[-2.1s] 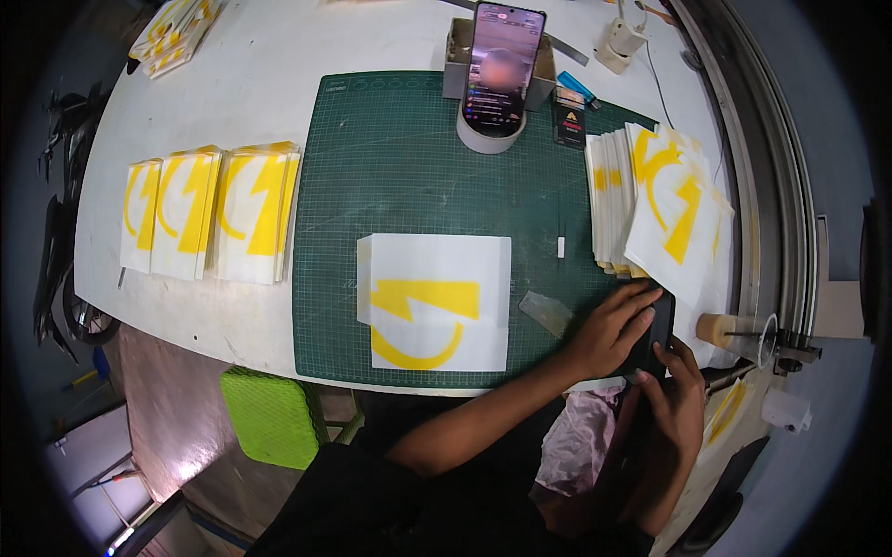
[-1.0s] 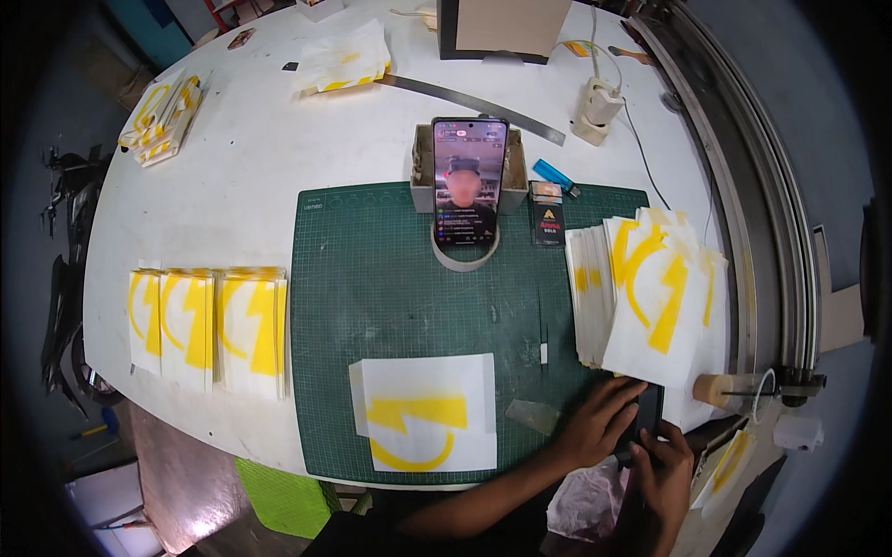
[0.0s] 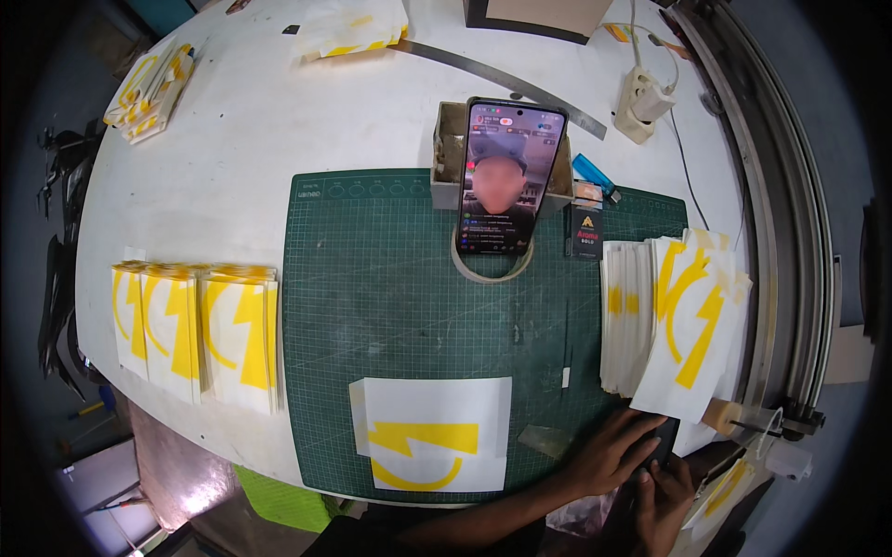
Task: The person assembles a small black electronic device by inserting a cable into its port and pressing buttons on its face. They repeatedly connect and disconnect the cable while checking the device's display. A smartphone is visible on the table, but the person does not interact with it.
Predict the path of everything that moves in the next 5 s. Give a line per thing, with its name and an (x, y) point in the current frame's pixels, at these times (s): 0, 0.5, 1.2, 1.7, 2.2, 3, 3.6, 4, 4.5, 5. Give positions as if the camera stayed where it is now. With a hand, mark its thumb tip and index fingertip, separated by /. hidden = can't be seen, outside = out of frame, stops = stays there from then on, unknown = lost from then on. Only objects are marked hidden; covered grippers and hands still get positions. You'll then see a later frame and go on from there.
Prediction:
black portable speaker with buttons: (661, 446) (660, 444) (655, 447) (650, 442) (645, 434) (643, 435) (635, 431) stops
left hand: (650, 443)/(662, 412) (652, 443)/(663, 412) (645, 436)/(657, 411) (639, 420)/(648, 394) (636, 423)/(641, 380) stops
right hand: (651, 473)/(654, 466) (641, 484)/(656, 463) (647, 478)/(652, 461) (656, 468)/(656, 464) (650, 463)/(655, 455) (644, 470)/(646, 448) (612, 474)/(619, 478) stops

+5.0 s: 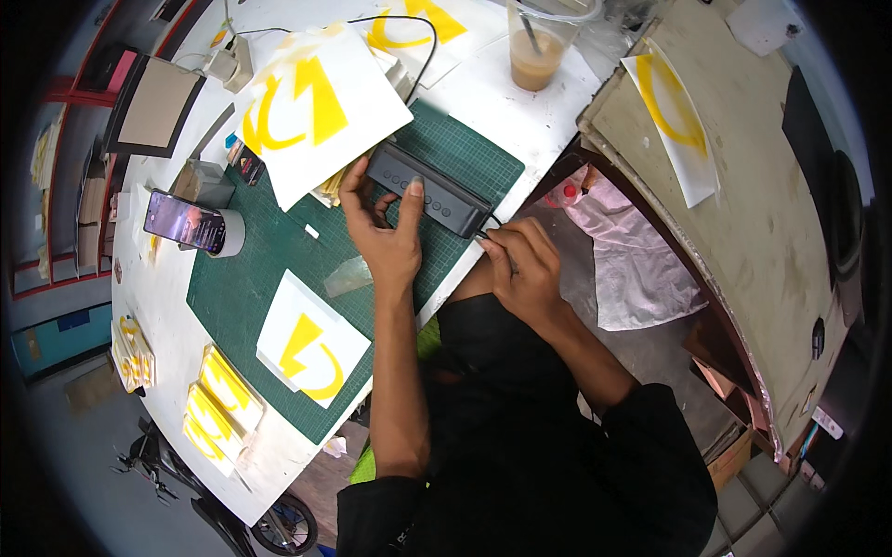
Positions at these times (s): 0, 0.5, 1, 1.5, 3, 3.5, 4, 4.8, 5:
black portable speaker with buttons: (431, 191) (433, 187) (473, 187) (486, 204) (427, 206) (412, 206) (388, 228) (361, 294) (363, 286)
black charging cable: (491, 230) (502, 232) (524, 257) (547, 285) (508, 279) (492, 278) (473, 233) (433, 197) (435, 196)
left hand: (417, 184)/(368, 160) (429, 186)/(375, 162) (462, 181)/(395, 157) (467, 202)/(417, 163) (414, 205)/(361, 163) (388, 199)/(356, 170) (355, 228)/(337, 206) (310, 300)/(336, 264) (312, 296)/(338, 261)
right hand: (487, 240)/(493, 236) (474, 258)/(506, 199) (498, 233)/(515, 203) (499, 266)/(528, 231) (510, 275)/(514, 242) (486, 274)/(490, 259) (513, 298)/(522, 287) (477, 153)/(495, 114) (475, 153)/(494, 113)

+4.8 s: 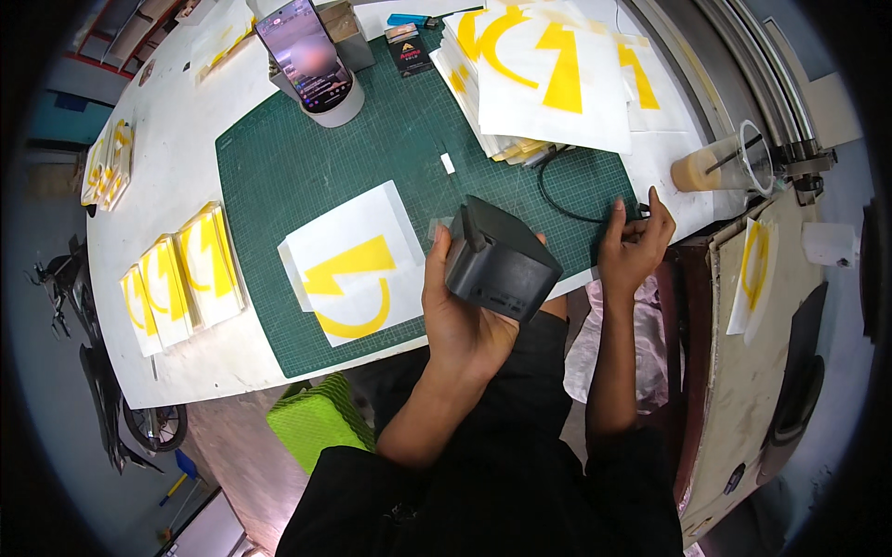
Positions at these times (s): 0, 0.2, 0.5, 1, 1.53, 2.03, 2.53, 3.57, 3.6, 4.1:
black charging cable: (560, 209) (561, 209) (560, 208) (561, 209) (562, 210) (589, 238) (576, 246) (533, 187) stops
left hand: (430, 231)/(490, 216) (434, 227)/(490, 213) (438, 226)/(491, 211) (436, 229)/(497, 211) (437, 228)/(501, 212) (426, 228)/(484, 214) (430, 225)/(478, 213) (430, 235)/(464, 214) (430, 236)/(464, 215) (430, 243)/(461, 222)
right hand: (621, 203)/(652, 187) (617, 202)/(651, 185) (614, 202)/(647, 185) (610, 201)/(641, 184) (628, 204)/(646, 187) (664, 275)/(671, 258) (575, 325)/(596, 308) (552, 313)/(568, 293) (553, 313)/(569, 294) (555, 320)/(569, 296)

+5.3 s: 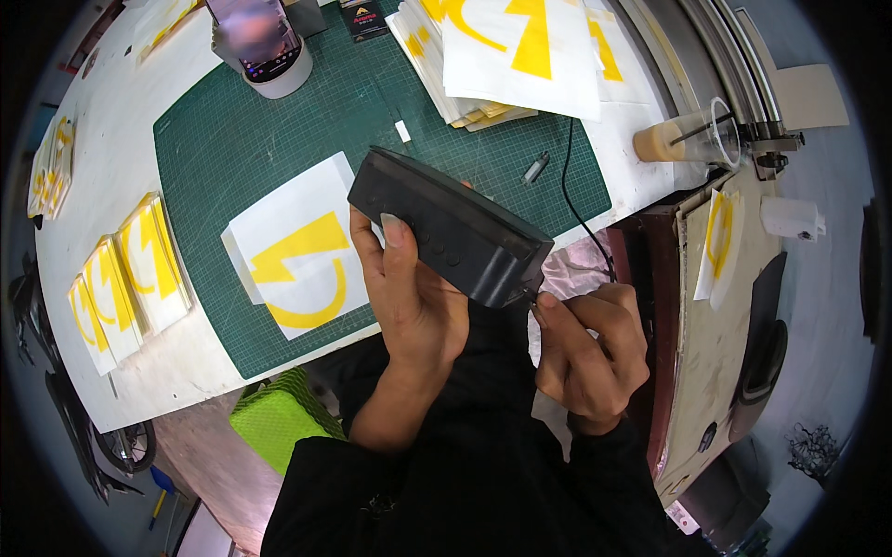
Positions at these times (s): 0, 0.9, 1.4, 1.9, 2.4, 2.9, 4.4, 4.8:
black portable speaker with buttons: (450, 227) (425, 221) (435, 219) (432, 219) (425, 216) (420, 205) (402, 203) (412, 178)
black charging cable: (580, 219) (560, 230) (564, 227) (571, 229) (575, 230) (576, 232) (557, 233) (601, 220)
left hand: (383, 227)/(388, 178) (379, 224)/(337, 177) (382, 219)/(366, 175) (389, 222)/(357, 181) (389, 211)/(349, 167) (392, 201)/(350, 167) (395, 201)/(334, 161) (404, 165)/(348, 123)
right hand: (551, 319)/(545, 295) (526, 290)/(532, 264) (526, 283)/(537, 265) (522, 284)/(532, 263) (513, 295)/(524, 271) (516, 283)/(524, 271) (489, 284)/(496, 275) (540, 292)/(547, 274)

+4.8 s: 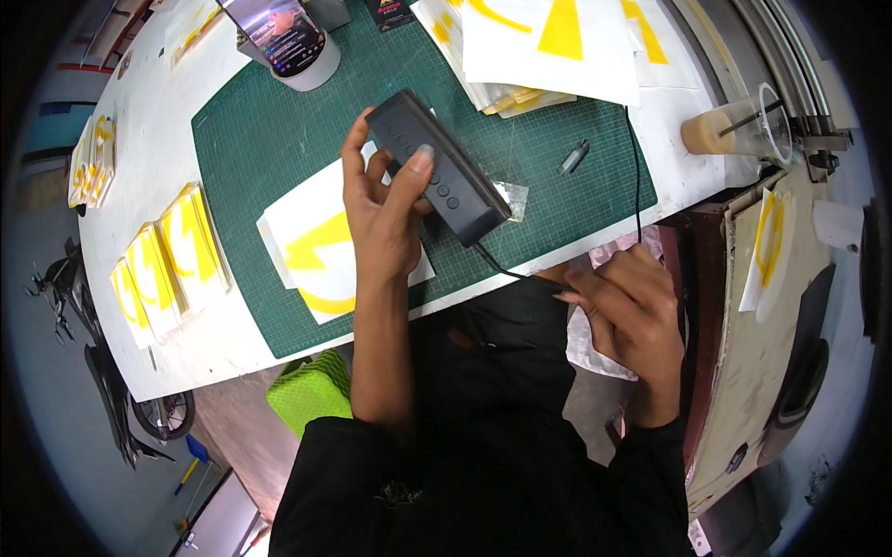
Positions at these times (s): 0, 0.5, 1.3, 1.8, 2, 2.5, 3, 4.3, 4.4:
black portable speaker with buttons: (438, 167) (450, 166) (480, 171) (481, 169) (479, 169) (480, 173) (477, 175) (498, 180) (500, 183)
black charging cable: (638, 216) (633, 201) (544, 256) (540, 239) (540, 241) (545, 242) (545, 242) (593, 158) (592, 159)
left hand: (425, 155)/(372, 113) (437, 150)/(391, 107) (477, 151)/(430, 102) (481, 160)/(427, 101) (481, 166)/(423, 98) (486, 174)/(421, 101) (479, 169)/(418, 107) (505, 182)/(450, 121) (505, 186)/(455, 123)
right hand: (569, 292)/(577, 273) (545, 281)/(556, 259) (535, 269)/(566, 236) (546, 248)/(569, 217) (545, 252)/(568, 219) (546, 249)/(567, 224) (548, 243)/(565, 223) (542, 233)/(563, 222) (549, 233)/(567, 226)

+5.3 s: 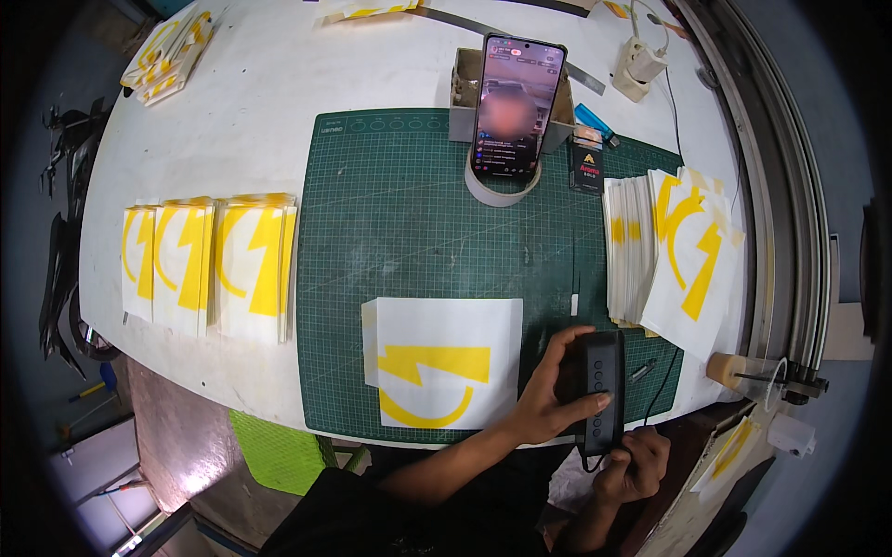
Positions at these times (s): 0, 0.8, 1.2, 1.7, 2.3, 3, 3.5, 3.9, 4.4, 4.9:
black portable speaker with buttons: (599, 391) (593, 388) (583, 382) (577, 367) (598, 365) (596, 362) (586, 350) (576, 350) stops
black charging cable: (656, 397) (657, 397) (664, 403) (677, 400) (683, 382) (682, 381) (667, 408) (649, 415) stops
left hand: (606, 401)/(592, 328) (597, 396)/(583, 322) (592, 381)/(576, 313) (584, 361)/(570, 301) (605, 358)/(575, 307) (605, 355)/(573, 302) (594, 340)/(558, 283) (581, 341)/(549, 283) (577, 346)/(548, 290) (583, 351)/(546, 287)
right hand: (613, 442)/(624, 438) (608, 436)/(620, 433) (602, 433)/(614, 429) (604, 421)/(619, 414) (634, 404)/(639, 400) (630, 400)/(636, 397) (644, 426)/(660, 418) (582, 437)/(591, 426) (592, 422)/(583, 420) (591, 415)/(587, 421)

